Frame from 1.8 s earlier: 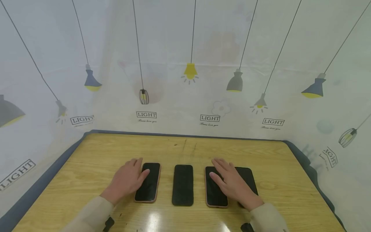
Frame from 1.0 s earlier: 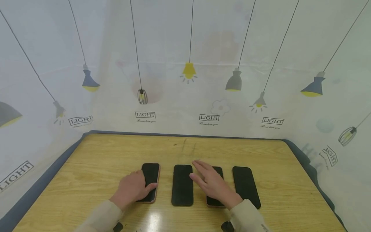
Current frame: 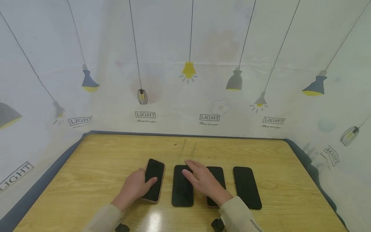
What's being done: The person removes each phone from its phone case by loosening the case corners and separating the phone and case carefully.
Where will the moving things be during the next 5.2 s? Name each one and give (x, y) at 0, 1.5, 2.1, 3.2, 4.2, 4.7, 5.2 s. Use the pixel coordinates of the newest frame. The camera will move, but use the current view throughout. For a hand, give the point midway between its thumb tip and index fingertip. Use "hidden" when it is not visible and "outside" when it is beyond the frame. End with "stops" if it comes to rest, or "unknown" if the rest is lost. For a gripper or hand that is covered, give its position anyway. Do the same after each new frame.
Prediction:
black-screen phone with light blue edges: (153, 180) (173, 176) (172, 177) (172, 177) (169, 176) (166, 175) (162, 166)
pink phone case: (153, 181) (173, 177) (172, 178) (172, 178) (169, 178) (166, 176) (162, 167)
left hand: (152, 173) (170, 169) (169, 169) (167, 169) (163, 169) (162, 166) (158, 161)
right hand: (185, 163) (185, 155) (183, 156) (183, 156) (181, 156) (179, 153) (174, 162)

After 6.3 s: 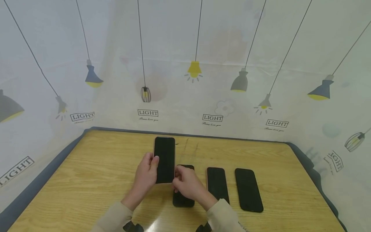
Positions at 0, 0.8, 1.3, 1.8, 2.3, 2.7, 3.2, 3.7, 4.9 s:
black-screen phone with light blue edges: (165, 160) (162, 159) (161, 159) (160, 159) (161, 160) (162, 160) (163, 161) (165, 161) (174, 159)
pink phone case: (165, 161) (162, 161) (162, 160) (161, 160) (162, 161) (162, 161) (163, 162) (164, 162) (152, 166)
left hand: (160, 155) (158, 155) (157, 154) (156, 154) (157, 155) (159, 156) (158, 156) (157, 157) (146, 159)
right hand: (173, 174) (171, 172) (172, 169) (175, 170) (175, 171) (171, 171) (172, 172) (174, 171) (181, 166)

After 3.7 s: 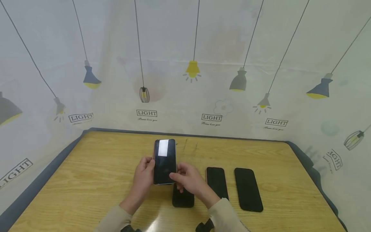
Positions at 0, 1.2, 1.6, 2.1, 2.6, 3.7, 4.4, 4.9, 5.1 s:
black-screen phone with light blue edges: (165, 161) (174, 159) (178, 155) (179, 152) (177, 150) (172, 148) stops
pink phone case: (163, 162) (151, 166) (148, 167) (149, 169) (150, 171) (150, 175) (151, 178) stops
left hand: (156, 157) (145, 160) (143, 161) (144, 162) (146, 166) (145, 169) stops
right hand: (173, 172) (181, 167) (184, 162) (185, 158) (183, 155) (177, 154) stops

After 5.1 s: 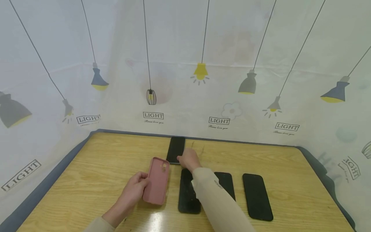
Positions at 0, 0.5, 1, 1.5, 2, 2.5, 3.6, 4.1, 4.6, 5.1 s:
left hand: (152, 175) (152, 174) (152, 175) (152, 176) (151, 176) (151, 178) (163, 177) (179, 181) (186, 185) (190, 186)
right hand: (181, 156) (183, 157) (189, 153) (194, 156) (195, 160) (197, 162) (203, 163) (206, 165) (207, 169) (207, 171)

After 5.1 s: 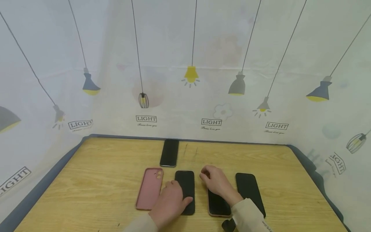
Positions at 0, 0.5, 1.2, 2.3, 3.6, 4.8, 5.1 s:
phone in black case: (185, 192) (185, 192) (187, 190) (182, 188) (182, 188) (179, 189) (178, 188)
left hand: (184, 187) (184, 187) (185, 185) (180, 182) (181, 184) (178, 184) (176, 184)
right hand: (200, 172) (199, 171) (199, 170) (193, 164) (191, 167) stops

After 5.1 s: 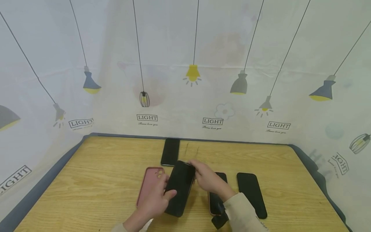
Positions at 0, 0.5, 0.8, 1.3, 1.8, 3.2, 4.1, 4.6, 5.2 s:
phone in black case: (179, 188) (176, 187) (177, 187) (179, 185) (180, 184) (176, 171) (174, 167) stops
left hand: (177, 183) (173, 182) (173, 182) (176, 180) (177, 179) (174, 168) (173, 164) stops
right hand: (190, 165) (188, 162) (188, 161) (190, 160) (191, 160) (186, 172) (185, 179) stops

